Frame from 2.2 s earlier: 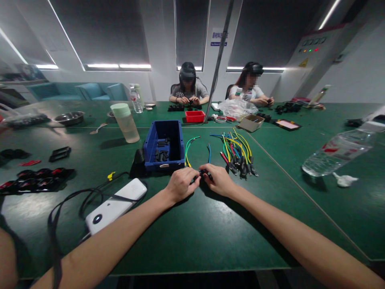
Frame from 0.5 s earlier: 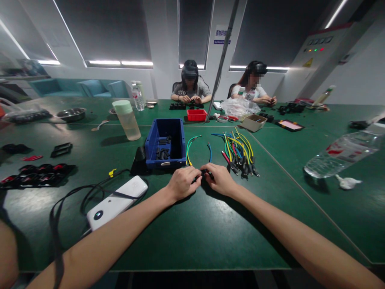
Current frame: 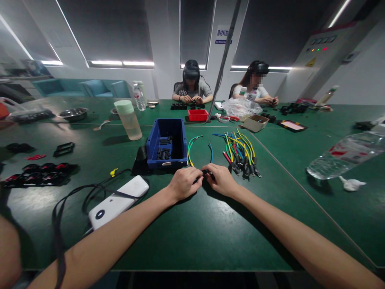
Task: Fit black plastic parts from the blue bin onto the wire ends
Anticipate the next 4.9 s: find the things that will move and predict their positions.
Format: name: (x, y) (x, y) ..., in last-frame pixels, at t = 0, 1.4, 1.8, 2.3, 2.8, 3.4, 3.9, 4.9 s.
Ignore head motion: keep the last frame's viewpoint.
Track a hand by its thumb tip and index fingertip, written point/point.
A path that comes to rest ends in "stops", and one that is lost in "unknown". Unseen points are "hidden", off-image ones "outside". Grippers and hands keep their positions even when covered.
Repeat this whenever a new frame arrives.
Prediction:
blue wire with ring terminal: (212, 157) (212, 157) (212, 157) (213, 155) (225, 147) (232, 146) (232, 145) hidden
black plastic sleeve: (205, 173) (205, 173) (204, 173) (203, 172) (209, 166) (222, 157) (224, 159) hidden
left hand: (202, 178)/(201, 180) (201, 178)/(201, 179) (200, 178)/(201, 177) (200, 177)/(201, 174) (197, 174)/(199, 172) (188, 159)/(175, 162) (189, 159)/(175, 164) (179, 160)/(178, 157)
right hand: (210, 177)/(202, 173) (209, 176)/(202, 173) (209, 176)/(202, 172) (205, 175)/(202, 172) (210, 168)/(206, 165) (224, 159)/(221, 158) (226, 160)/(225, 158) (227, 160)/(228, 161)

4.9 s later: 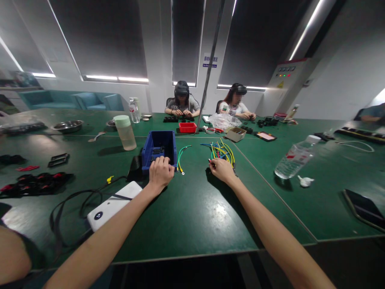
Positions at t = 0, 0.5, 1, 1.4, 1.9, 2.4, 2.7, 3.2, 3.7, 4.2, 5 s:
yellow wire with ring terminal: (179, 161) (179, 161) (179, 161) (179, 161) (177, 158) (181, 158) (181, 158) (182, 157) (184, 157) (187, 154) (207, 159)
black plastic sleeve: hidden hidden hidden hidden hidden hidden hidden (194, 177) (185, 171) stops
left hand: (170, 165)/(170, 163) (165, 166)/(171, 162) (183, 177)/(186, 173) (204, 208)/(208, 207) (204, 204)/(208, 199) (201, 199)/(210, 198) (201, 198)/(209, 196) (195, 179)/(199, 174) (190, 171)/(189, 171) (187, 171)/(187, 169) (187, 171)/(187, 168)
right hand: (211, 165)/(212, 166) (210, 163)/(209, 165) (193, 176)/(193, 177) (185, 171)/(187, 170) (179, 169)/(183, 168) (181, 170)/(185, 168) (183, 169)/(186, 170) (184, 169)/(187, 168) (184, 167)/(187, 166) (185, 162)/(187, 164) (198, 167)/(201, 167)

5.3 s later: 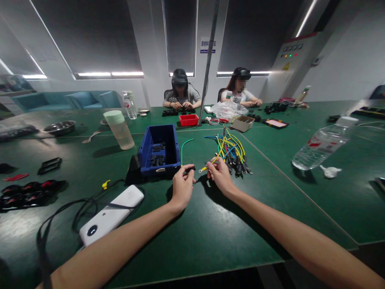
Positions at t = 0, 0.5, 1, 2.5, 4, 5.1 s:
black plastic sleeve: (189, 170) (191, 170) (191, 171) (195, 171) (195, 173) (197, 173)
left hand: (194, 171)/(194, 166) (196, 172)/(196, 167) (197, 173)/(197, 167) (200, 174)/(200, 169) (201, 174)/(200, 168) (202, 177)/(202, 168)

